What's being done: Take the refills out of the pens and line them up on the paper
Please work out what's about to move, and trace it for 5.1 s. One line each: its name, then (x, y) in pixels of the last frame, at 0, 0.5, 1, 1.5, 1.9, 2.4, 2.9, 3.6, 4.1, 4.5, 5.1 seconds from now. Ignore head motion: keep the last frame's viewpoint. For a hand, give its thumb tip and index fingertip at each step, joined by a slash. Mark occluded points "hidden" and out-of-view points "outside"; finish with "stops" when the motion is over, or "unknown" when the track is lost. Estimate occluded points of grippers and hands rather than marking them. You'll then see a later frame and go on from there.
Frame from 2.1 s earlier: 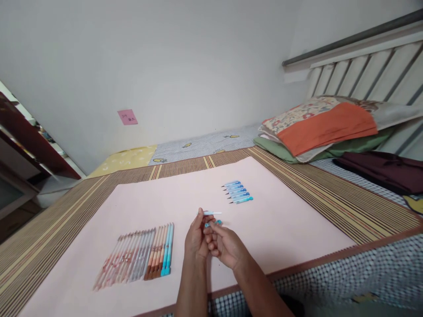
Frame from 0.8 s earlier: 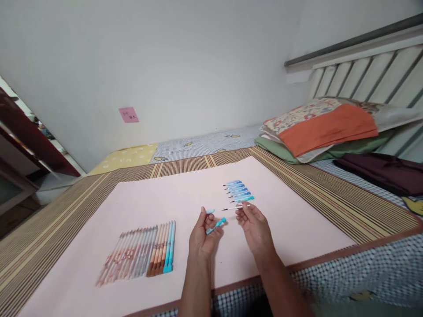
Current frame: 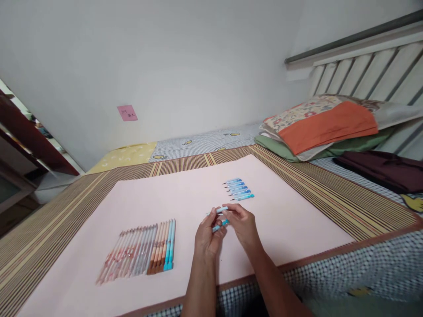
light blue pen front barrel: (221, 210) (248, 203) (245, 203) (243, 202) stops
white pen refill with black tip: (216, 213) (215, 216) (212, 213) (211, 211) (212, 211) (212, 208) (213, 208) (215, 209) (217, 211) (234, 205) (243, 204)
turquoise pen rear barrel: (220, 225) (216, 221) (215, 220) (214, 219) (214, 221) (215, 220) (216, 221) (217, 221) (220, 224) (224, 224) (219, 224)
left hand: (216, 207)/(218, 210) (213, 212)/(211, 206) (210, 212)/(206, 209) (207, 210)/(208, 204) (206, 209)/(208, 206) (208, 210)/(210, 207) (209, 210)/(210, 207) (210, 210)/(211, 208) (215, 211)/(215, 209) (217, 209)/(220, 206) (213, 210)/(214, 208)
right hand: (223, 211)/(223, 207) (255, 198)/(257, 198) (254, 203)/(249, 204) (252, 201)/(248, 204) (251, 198)/(249, 201) (250, 197)/(249, 202) (250, 197)/(249, 202) (252, 199)/(248, 199) (225, 209)/(221, 211) (239, 204)/(239, 210) (250, 201)/(249, 206)

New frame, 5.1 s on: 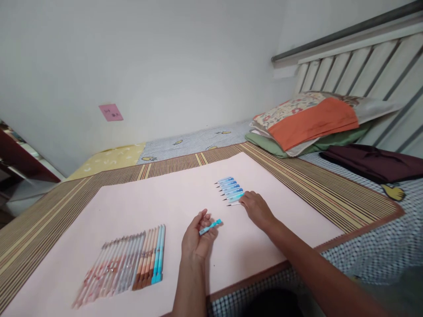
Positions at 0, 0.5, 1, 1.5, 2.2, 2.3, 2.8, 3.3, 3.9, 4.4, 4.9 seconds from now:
turquoise pen rear barrel: (211, 227) (212, 227) (212, 227) (212, 227) (213, 227) (213, 227) (214, 229) (221, 221) (237, 205) stops
right hand: (242, 201)/(241, 205) (248, 201)/(247, 201) (246, 201)/(248, 199) (245, 200)/(248, 199) (244, 199)/(247, 199) (244, 199)/(247, 199) (218, 229)/(212, 225) (223, 222)/(217, 221) (240, 203)/(237, 208) (244, 201)/(242, 206) (244, 200)/(242, 206)

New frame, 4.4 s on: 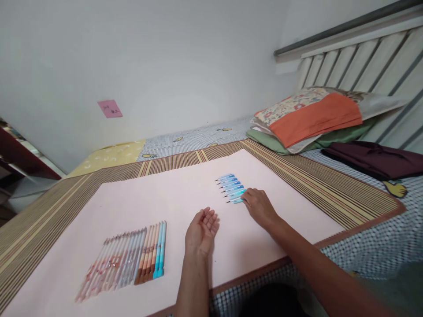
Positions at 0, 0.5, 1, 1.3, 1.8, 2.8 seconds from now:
right hand: (245, 198)/(242, 202) (245, 197)/(243, 202) (245, 197)/(243, 202) (246, 197)/(243, 200) (254, 197)/(250, 195) (250, 197)/(247, 196)

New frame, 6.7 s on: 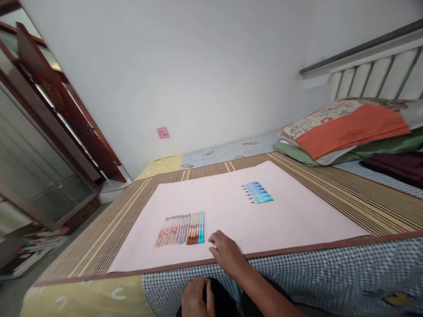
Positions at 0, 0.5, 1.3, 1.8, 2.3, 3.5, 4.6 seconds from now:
turquoise pen (rear barrel): (203, 229) (203, 227) (227, 231) (255, 244) (259, 254) (260, 214) (262, 196)
left hand: (207, 281)/(211, 288) (207, 282)/(209, 288) (207, 281)/(210, 287) (216, 269)/(216, 261) (239, 269)/(234, 261) (240, 229)/(238, 226) (235, 201)/(239, 205)
right hand: (215, 248)/(210, 245) (203, 243)/(203, 239) (235, 232)/(233, 232) (256, 246)/(257, 245) (255, 253)/(251, 254) (250, 214)/(251, 219) (254, 193)/(251, 197)

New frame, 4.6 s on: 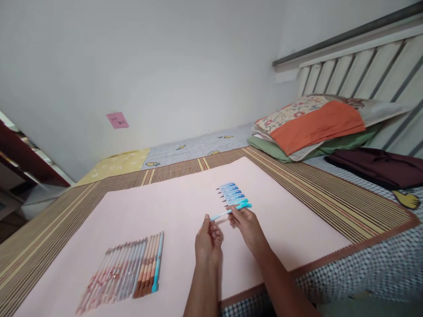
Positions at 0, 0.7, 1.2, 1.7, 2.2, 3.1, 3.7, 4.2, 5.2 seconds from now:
turquoise pen (rear barrel): (240, 208) (214, 229) (193, 232) (200, 232) (201, 233) (206, 233) (209, 232) (211, 234) (215, 234)
light blue pen front barrel: hidden (204, 213) (191, 216) (199, 216) (201, 217) (208, 217) (213, 217) (213, 217) (221, 216)
white pen refill with black tip: hidden (208, 208) (196, 210) (205, 212) (209, 213) (217, 213) (224, 214) (230, 211) (239, 215)
left hand: (208, 215)/(212, 222) (198, 210)/(202, 219) (188, 213)/(190, 223) (195, 212)/(197, 222) (196, 213)/(198, 223) (206, 210)/(213, 221) (204, 210)/(211, 224) (205, 209)/(213, 220) (213, 209)/(217, 222)
right hand: (231, 206)/(227, 210) (210, 224)/(206, 229) (194, 237)/(195, 252) (226, 227)/(221, 231) (212, 227)/(210, 226) (208, 225)/(206, 227) (221, 216)/(223, 217) (238, 205)/(237, 211) (230, 213)/(229, 212)

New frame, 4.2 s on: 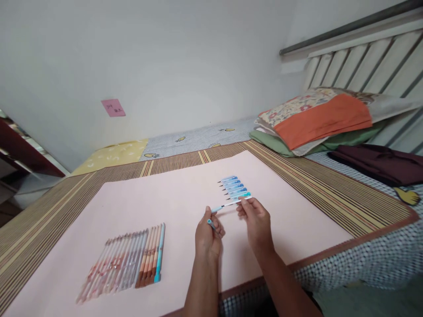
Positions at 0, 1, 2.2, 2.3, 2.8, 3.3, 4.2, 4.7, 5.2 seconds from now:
light blue pen front barrel: (215, 210) (223, 209) (240, 206) stops
white pen refill with black tip: (233, 203) (241, 207) (248, 201) (248, 201) (249, 201) (247, 204) (245, 210) (246, 209) (244, 205)
left hand: (207, 201)/(215, 213) (216, 201)/(219, 214) (212, 207)/(215, 209) stops
right hand: (242, 197)/(240, 204) (233, 206)/(232, 205) (249, 204)/(245, 205) stops

